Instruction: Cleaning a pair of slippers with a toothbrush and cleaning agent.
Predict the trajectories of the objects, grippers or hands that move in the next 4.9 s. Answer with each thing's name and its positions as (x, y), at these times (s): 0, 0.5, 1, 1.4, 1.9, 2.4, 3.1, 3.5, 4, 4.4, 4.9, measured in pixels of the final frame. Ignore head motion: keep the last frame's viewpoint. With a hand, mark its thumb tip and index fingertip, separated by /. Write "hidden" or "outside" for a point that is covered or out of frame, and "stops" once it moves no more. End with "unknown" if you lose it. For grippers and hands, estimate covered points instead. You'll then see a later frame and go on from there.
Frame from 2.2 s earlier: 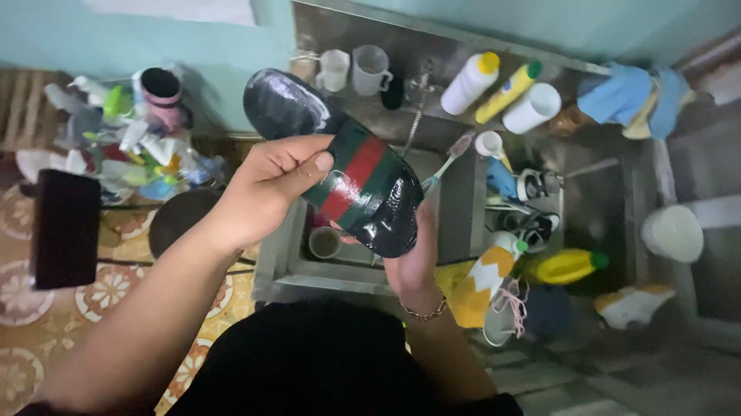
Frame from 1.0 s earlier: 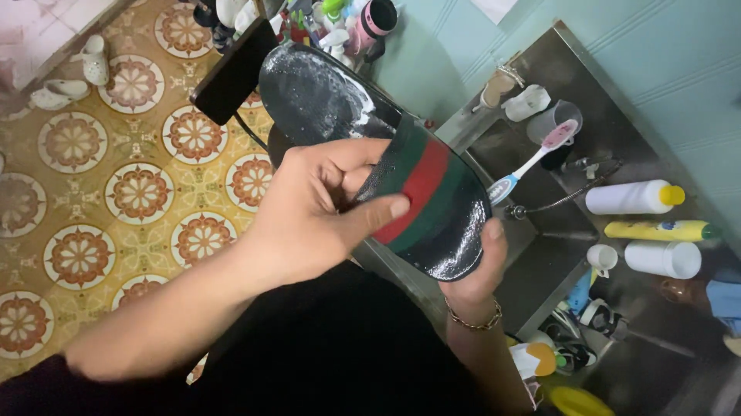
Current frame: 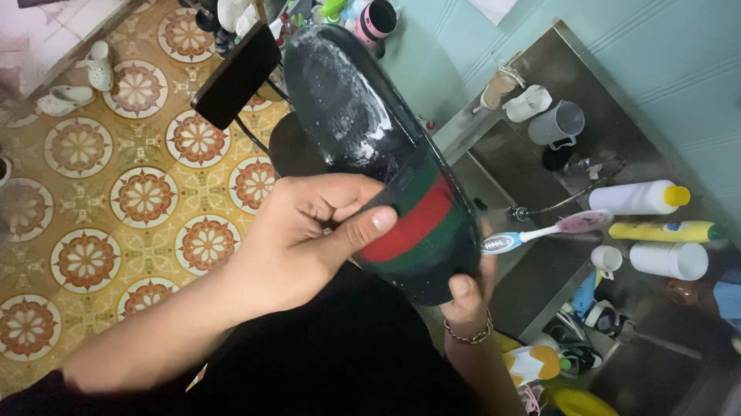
black slipper with green and red strap: (382, 168) (386, 165) (393, 170) (391, 173) (391, 176) (382, 185) (380, 191) (374, 204) (396, 202) (392, 199) (371, 203)
blue and white toothbrush with pink head: (542, 232) (532, 238) (537, 240) (539, 239) (539, 241) (528, 221) (517, 214) (485, 189) (485, 192) (458, 192) (445, 204)
left hand: (389, 221)/(407, 222) (382, 206)/(401, 214) (377, 208)/(410, 213) (378, 215)/(413, 218) (380, 218)/(415, 221) (364, 204)/(404, 205) (386, 202)/(412, 202) (371, 171)/(400, 184) (335, 129)/(325, 86) (325, 124)/(343, 133) (309, 129)/(323, 149)
right hand: (460, 279)/(464, 212) (449, 279)/(465, 218) (456, 280)/(463, 217) (460, 283)/(460, 217) (459, 287)/(460, 221) (463, 276)/(457, 220) (467, 268)/(456, 217) (472, 232)/(440, 206) (493, 231)/(461, 217) (480, 224)/(447, 227) (466, 240)/(434, 240)

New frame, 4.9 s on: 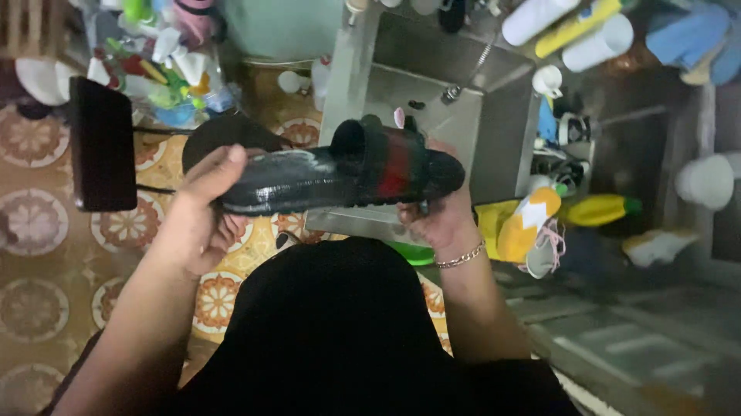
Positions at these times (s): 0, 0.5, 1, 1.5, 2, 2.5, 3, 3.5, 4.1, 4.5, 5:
black slipper with green and red strap: (342, 173) (382, 185) (406, 156) (421, 114) (428, 103) (430, 110) (435, 98) (430, 113) (427, 125) (427, 93) (387, 114)
blue and white toothbrush with pink head: (401, 125) (485, 196) (473, 183) hidden hidden hidden hidden hidden hidden hidden hidden
flexible metal faucet hose: (478, 64) (478, 64) (478, 64) (508, 4) outside (507, 2) (503, 11) (502, 17) (495, 28) (483, 49) (483, 49)
left hand: (240, 156)/(264, 161) (329, 213)/(350, 202) (387, 180)/(381, 166) (406, 118)/(392, 125) (421, 112)/(425, 118) (422, 112)/(421, 117) (423, 103)/(433, 108) (430, 125)/(420, 123) (425, 141)/(418, 133) (414, 128)/(418, 93) (382, 147)/(371, 108)
right hand: (439, 141)/(414, 161) (486, 197)/(461, 214) (458, 199)/(467, 192) (453, 64)/(451, 64) (463, 63)/(460, 61) (463, 68)/(460, 64) (463, 70)/(460, 68) (467, 69)/(464, 67) (464, 70)/(462, 67) (465, 86)/(461, 87) (481, 39)/(477, 35)

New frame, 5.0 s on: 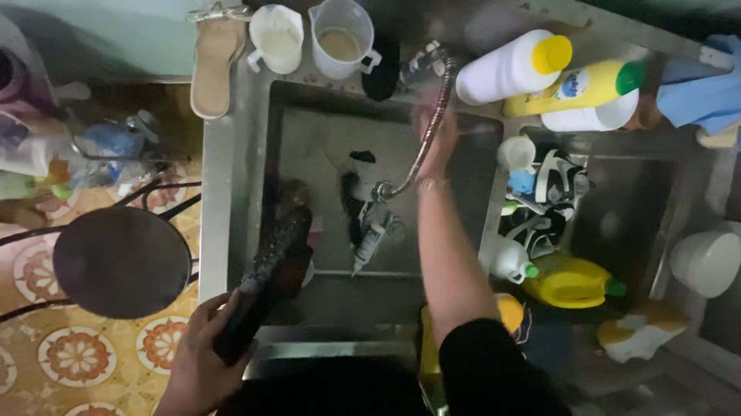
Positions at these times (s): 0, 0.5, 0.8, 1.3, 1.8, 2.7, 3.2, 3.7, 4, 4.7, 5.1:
black slipper with green and red strap: (266, 283) (213, 287) (210, 328) (205, 351) (173, 395) (179, 415) (186, 415) outside outside (175, 411) outside
white scrub brush with orange handle: hidden hidden hidden (354, 230) (343, 272) (294, 305) (259, 328) (243, 347) (224, 381) (246, 376) (215, 393)
left hand: (253, 344)/(236, 288) (214, 357)/(181, 303) outside/(176, 345) (198, 415)/(155, 367) outside outside outside/(152, 413) outside outside outside/(131, 411) outside/(132, 408)
right hand: (433, 110)/(431, 98) (413, 112)/(411, 105) (356, 206)/(354, 193) (376, 229)/(374, 224) (341, 247)/(342, 244) (295, 261)/(306, 260) (253, 340)/(265, 324) (243, 359)/(249, 339) (230, 381)/(233, 363) (229, 399)/(236, 379) (213, 407)/(218, 389)

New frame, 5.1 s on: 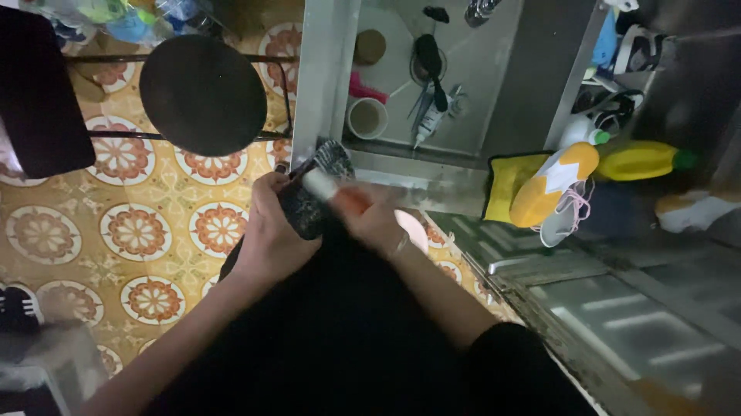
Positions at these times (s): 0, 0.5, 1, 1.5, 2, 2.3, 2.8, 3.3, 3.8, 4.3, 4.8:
black slipper with green and red strap: (310, 194) (314, 188) (321, 183) (319, 185) (319, 183) (319, 190) (321, 198) (320, 194) (316, 195) (327, 194) (303, 182)
white scrub brush with orange handle: (336, 193) (338, 194) (313, 217) (364, 192) (359, 190) (355, 187) (351, 167) (363, 168) (340, 180) (374, 168) (384, 123)
left hand: (318, 223)/(277, 173) (316, 216)/(273, 169) (321, 219)/(274, 166) (328, 215)/(281, 166) (320, 218)/(285, 174) (318, 222)/(287, 178) (317, 224)/(289, 182) (314, 225)/(284, 183) (310, 227)/(283, 185) (318, 225)/(282, 178) (290, 221)/(257, 183)
right hand: (335, 204)/(337, 191) (327, 211)/(330, 192) (325, 215)/(325, 196) (354, 208)/(356, 197) (351, 204)/(355, 190) (352, 193)/(356, 183) (355, 174)/(360, 168) (351, 187)/(356, 175) (349, 181)/(357, 171) (355, 180)/(361, 170) (385, 129)/(383, 121)

